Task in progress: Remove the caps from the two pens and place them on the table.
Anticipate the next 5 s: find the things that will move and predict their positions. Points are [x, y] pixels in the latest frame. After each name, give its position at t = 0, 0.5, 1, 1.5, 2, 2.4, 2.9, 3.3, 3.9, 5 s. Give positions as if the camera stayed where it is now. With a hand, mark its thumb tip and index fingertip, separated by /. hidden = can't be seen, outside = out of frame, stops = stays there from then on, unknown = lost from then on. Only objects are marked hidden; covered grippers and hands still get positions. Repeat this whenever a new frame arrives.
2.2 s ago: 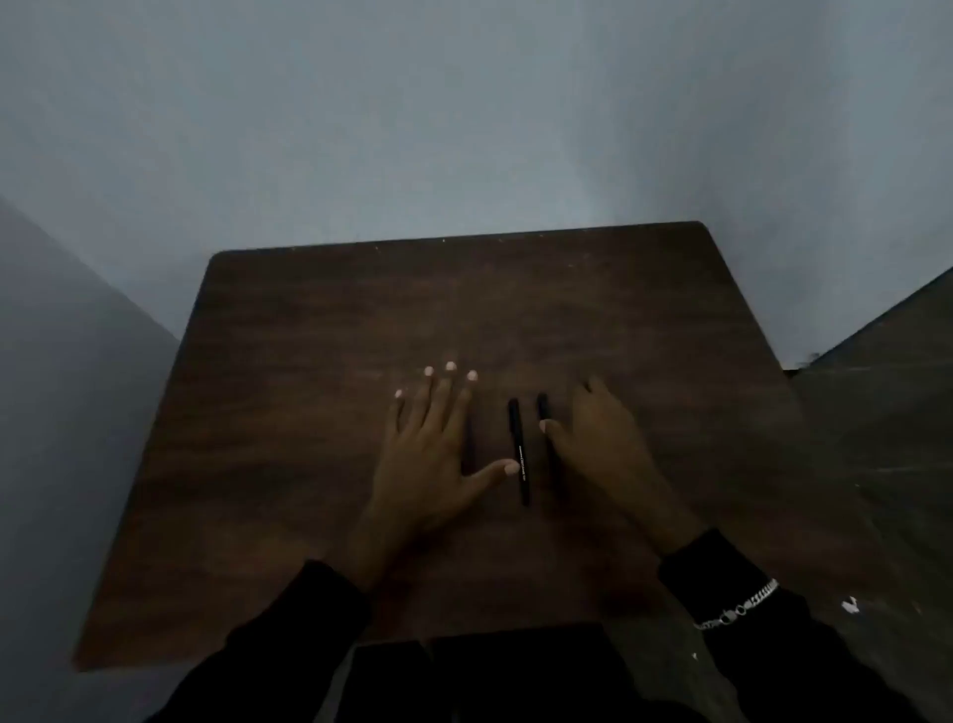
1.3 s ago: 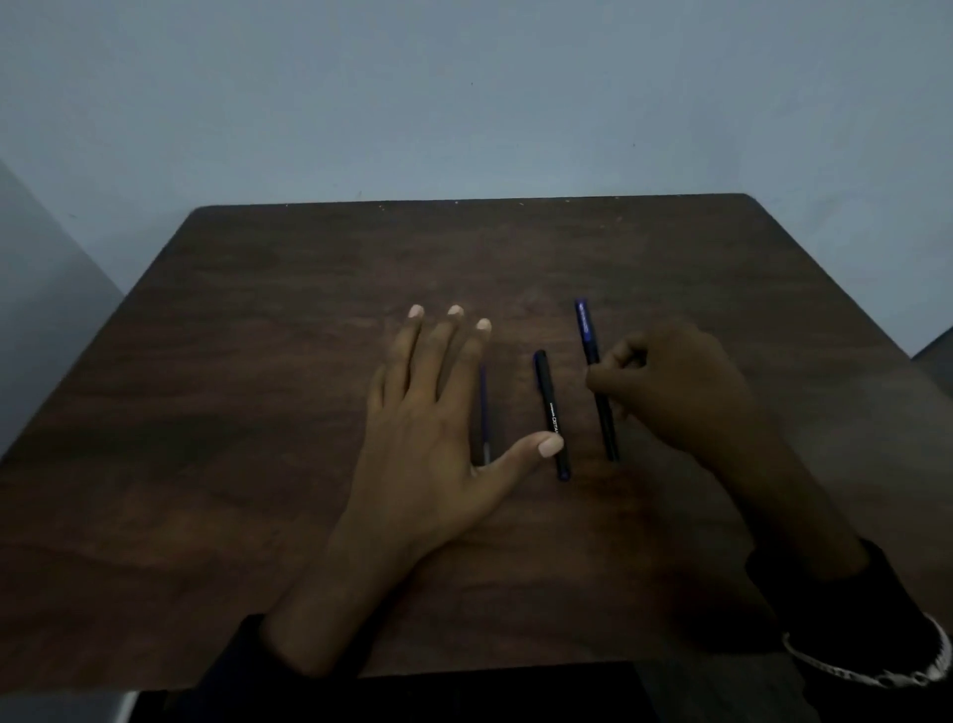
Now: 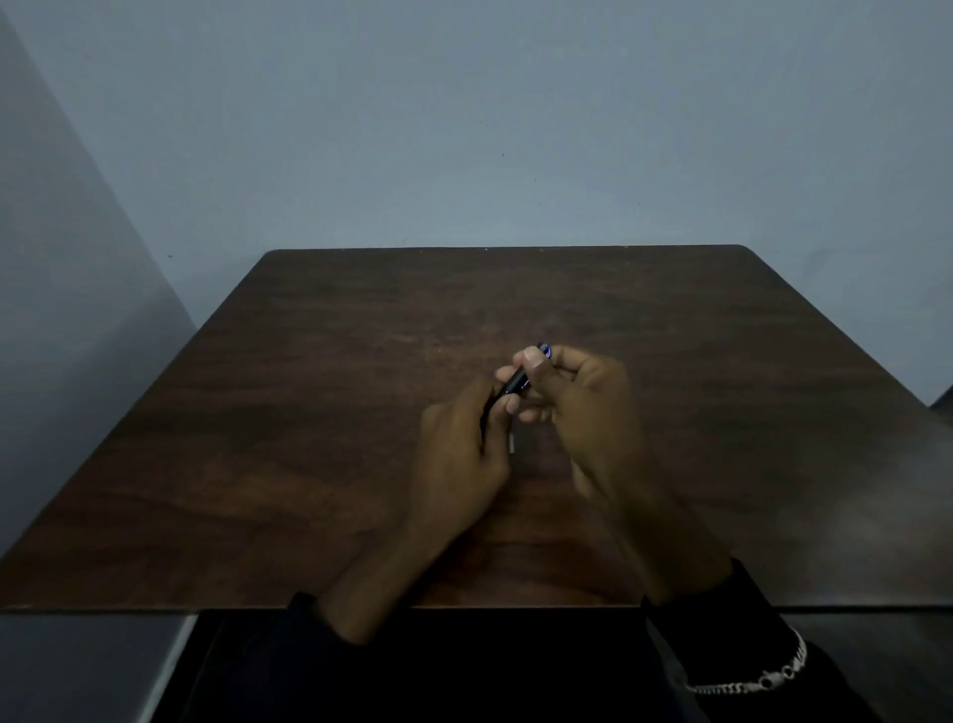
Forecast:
black pen barrel: [490, 410] [482, 422] [453, 402] [456, 406] [468, 410] [514, 420] [527, 433] stops
black pen cap with blue clip: [530, 368] [626, 311] [627, 394] [613, 409] stops
black and blue pen tip section: hidden [517, 390] [483, 362] [486, 367] [502, 375] [540, 410] [545, 425] [561, 415] stops
left hand: [501, 392]/[509, 393] [497, 404]/[489, 433] [470, 384]/[481, 402] [469, 390]/[483, 400] [479, 395]/[476, 424] [511, 423]/[507, 422] [529, 437]/[522, 444] stops
right hand: [529, 351]/[512, 364] [643, 287]/[615, 302] [613, 386]/[623, 398] [610, 382]/[620, 410] [643, 344]/[646, 387] [550, 397]/[555, 395] [554, 407]/[567, 432] [553, 427]/[545, 415] [545, 428]/[541, 392] [550, 413]/[546, 415]

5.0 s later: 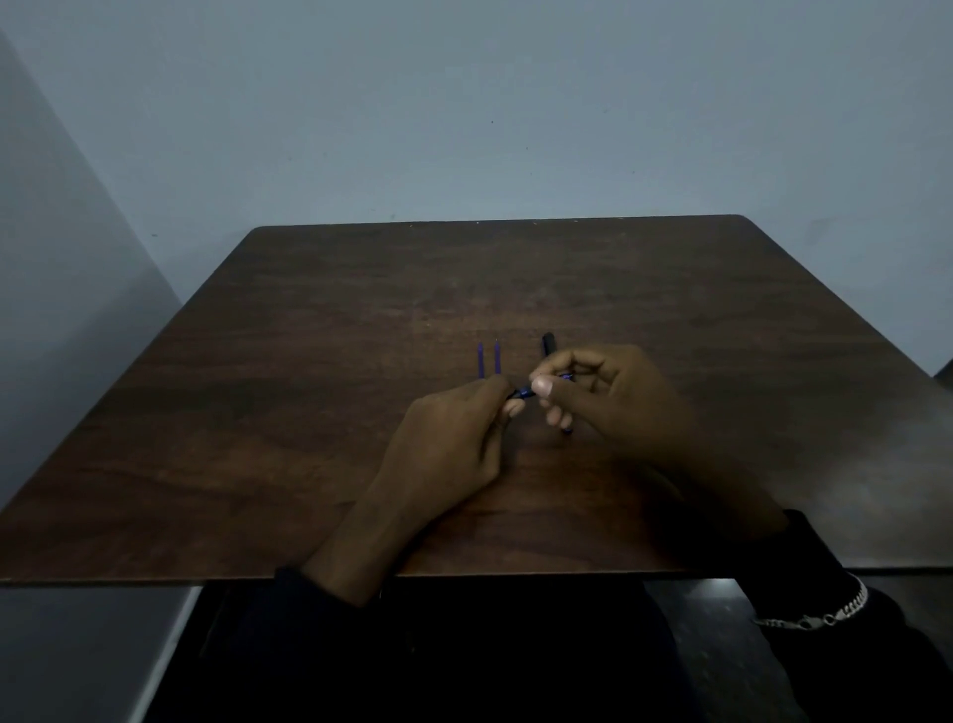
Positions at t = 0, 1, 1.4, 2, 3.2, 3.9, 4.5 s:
black pen barrel: [512, 397] [509, 396] [513, 396] [494, 401] [484, 394] [481, 394] [450, 388]
black and blue pen tip section: [548, 385] [547, 381] [548, 382] [564, 367] [635, 382] [623, 380] [623, 380]
blue ink refill: hidden hidden hidden [533, 380] [526, 370] [525, 369] [487, 351]
left hand: [512, 403]/[505, 409] [512, 404]/[507, 406] [514, 400]/[506, 409] [507, 389]/[505, 403] [498, 381]/[497, 396] [495, 381]/[495, 394] [469, 364]/[475, 389]
right hand: [536, 381]/[533, 383] [537, 401]/[527, 376] [539, 379]/[535, 377] [560, 376]/[558, 364] [625, 375]/[633, 355] [646, 350]/[629, 358] [508, 356]/[509, 349]

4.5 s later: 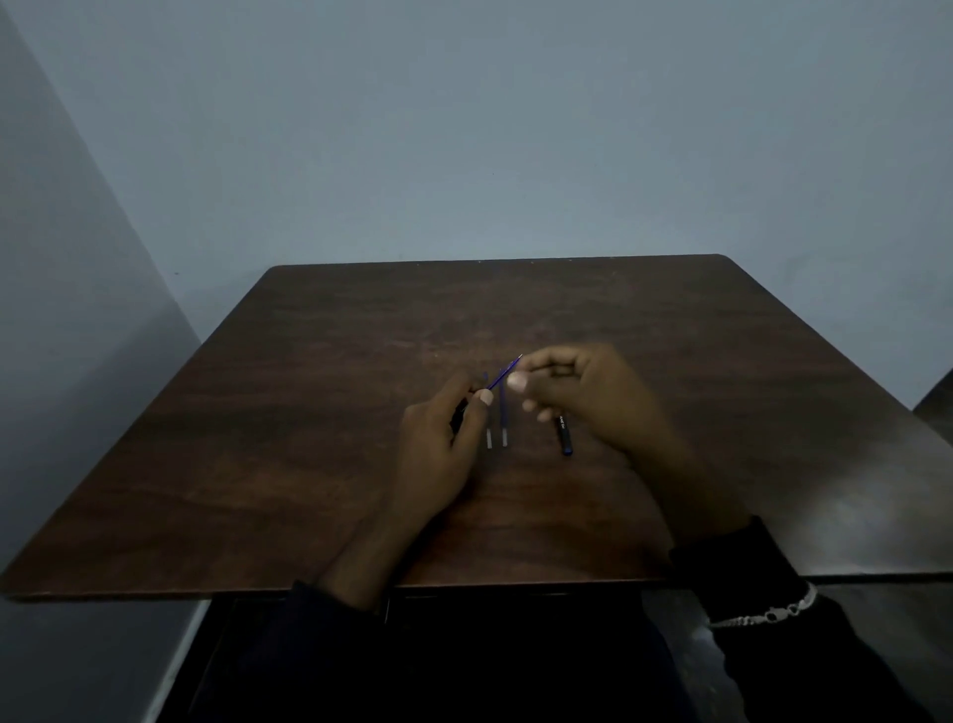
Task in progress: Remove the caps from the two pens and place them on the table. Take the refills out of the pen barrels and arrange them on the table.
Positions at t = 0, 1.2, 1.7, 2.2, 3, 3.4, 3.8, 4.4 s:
black pen barrel: [460, 413] [362, 404] [364, 406] [379, 414] [431, 419] [432, 419] [441, 420] [472, 415]
blue ink refill: [503, 374] [429, 399] [426, 406] [433, 389] stops
blue ink refill: [503, 413] [503, 413] [503, 413] [503, 413] [500, 419] [491, 419] [510, 354] [539, 336]
left hand: [478, 391]/[483, 414] [379, 379]/[385, 404] [381, 380]/[389, 403] [397, 390]/[398, 427] [437, 407]/[448, 433] [440, 407]/[448, 436] [448, 409]/[459, 437] [481, 403]/[498, 425]
right hand: [513, 383]/[514, 377] [420, 372]/[435, 367] [419, 374]/[434, 376] [461, 352]/[479, 354] [506, 394]/[511, 403] [486, 385]/[500, 395] [514, 331]/[525, 358] [545, 334]/[537, 325]

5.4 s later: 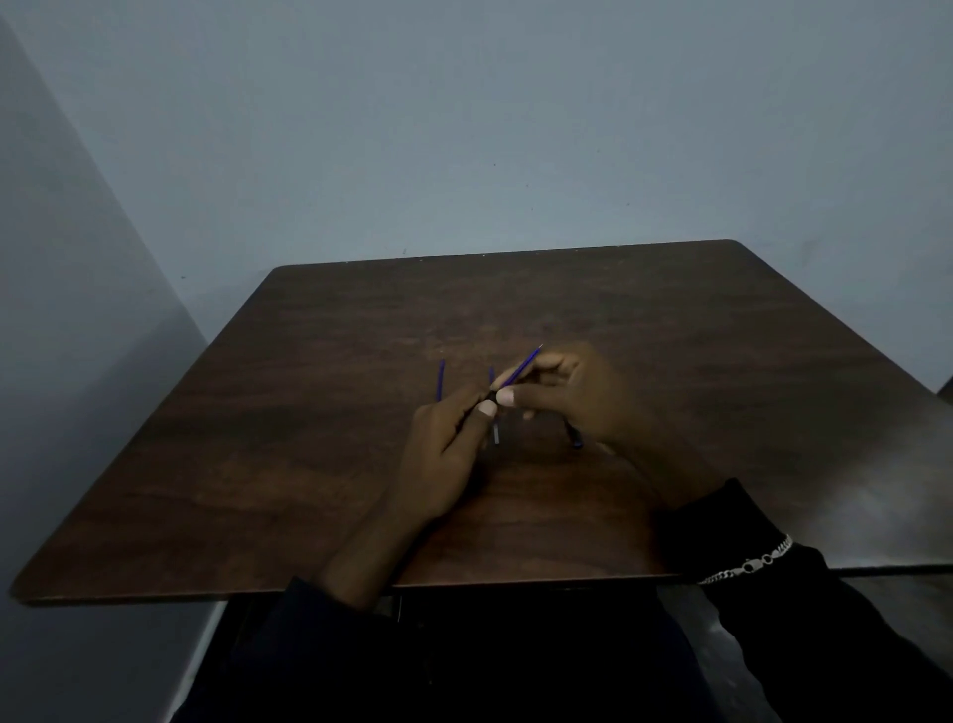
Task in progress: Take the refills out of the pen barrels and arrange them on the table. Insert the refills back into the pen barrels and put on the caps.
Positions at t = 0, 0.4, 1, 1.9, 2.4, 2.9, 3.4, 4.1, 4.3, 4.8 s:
black pen barrel: [472, 411] [471, 413] [473, 414] [473, 416] [475, 415] [475, 416] [474, 417] [481, 424] stops
black and blue pen tip section: [625, 397] [625, 397] [625, 397] [633, 394] [626, 363] [561, 336] [546, 352] [524, 390] stops
blue ink refill: [518, 371] [507, 380] [513, 385] [527, 385] [521, 389] [519, 389] [512, 397] hidden hidden hidden
left hand: [485, 398]/[499, 420] [484, 398]/[501, 416] [490, 398]/[501, 420] [492, 400]/[504, 421] [490, 399]/[501, 423] [490, 398]/[492, 426] [493, 400]/[498, 426] [498, 409]/[494, 436] stops
right hand: [501, 388]/[494, 377] [522, 356]/[519, 358] [595, 320]/[589, 318] [633, 381]/[634, 387] [616, 348]/[627, 363] [563, 337]/[557, 331] [546, 353]/[540, 349] [525, 388]/[520, 374] [523, 393]/[521, 380] [521, 395]/[520, 385]

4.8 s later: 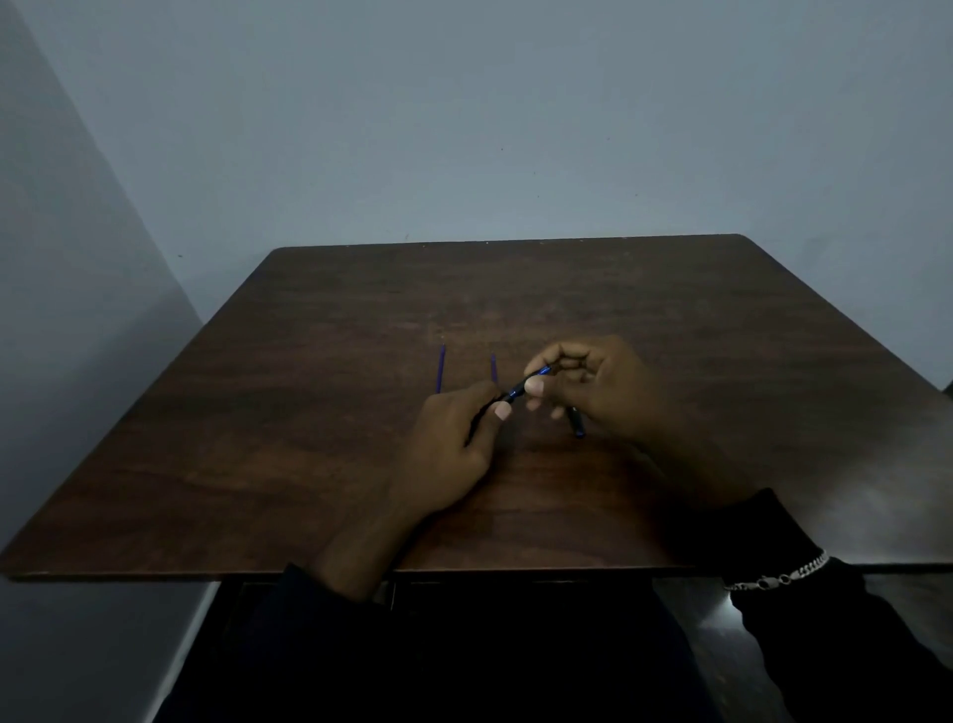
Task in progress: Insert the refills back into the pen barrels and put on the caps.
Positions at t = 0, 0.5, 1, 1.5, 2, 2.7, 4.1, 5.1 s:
right hand: [523, 381]/[523, 370] [522, 366]/[537, 397] [518, 380]/[514, 378] [518, 376]/[525, 389] [524, 380]/[522, 375] [527, 366]/[536, 393] [534, 363]/[534, 353] [617, 376]/[620, 371]

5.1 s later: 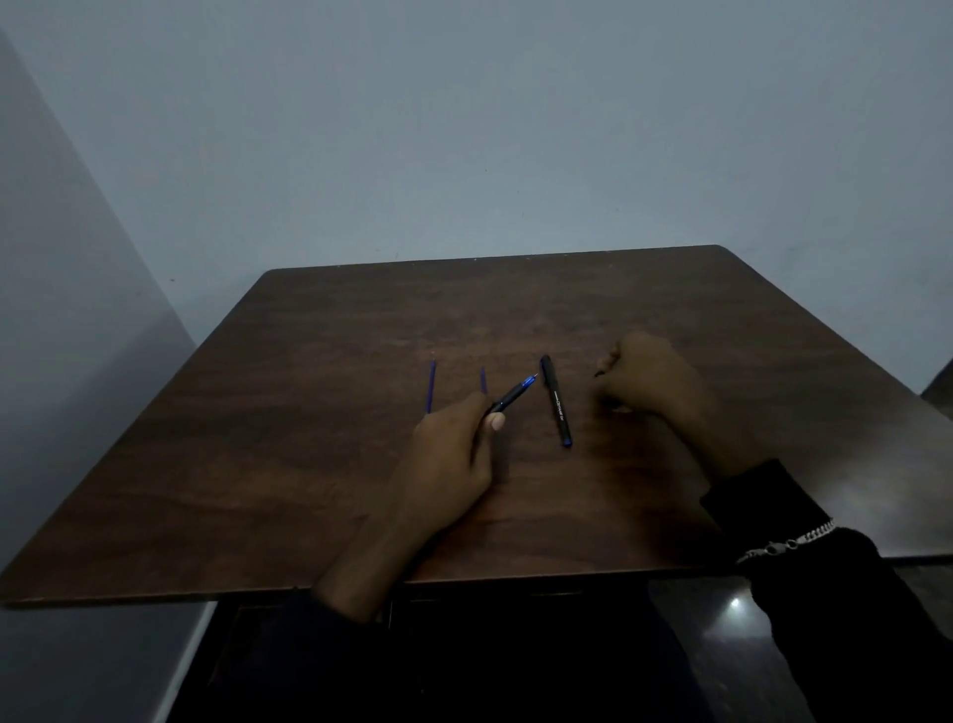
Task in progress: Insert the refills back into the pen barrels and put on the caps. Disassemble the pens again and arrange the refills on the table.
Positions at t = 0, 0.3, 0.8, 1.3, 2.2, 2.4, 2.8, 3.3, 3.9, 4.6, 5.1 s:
black pen barrel: [488, 414] [488, 414] [490, 414] [491, 414] [488, 411] [495, 409] [555, 387] [625, 411] [628, 416] [630, 428] hidden
black pen cap with blue clip: hidden [563, 352] [553, 356] [539, 369] [519, 377] [529, 372] [576, 339] [614, 360] [611, 369] hidden hidden
left hand: [495, 411]/[488, 436] [495, 412]/[490, 435] [496, 413]/[490, 435] [497, 414]/[489, 436] [492, 409]/[489, 429] [499, 409]/[499, 423] [552, 395]/[545, 405] [624, 395]/[611, 393] [615, 386]/[608, 394] [518, 374]/[528, 386] [512, 379]/[519, 394]
right hand: [602, 385]/[605, 380] [565, 348]/[569, 332] [554, 353]/[559, 333] [538, 366]/[545, 350] [522, 376]/[526, 358] [525, 375]/[535, 350] [572, 341]/[579, 319] [617, 383]/[621, 378] [624, 376]/[631, 387] [558, 378]/[579, 386] [524, 383]/[552, 398]

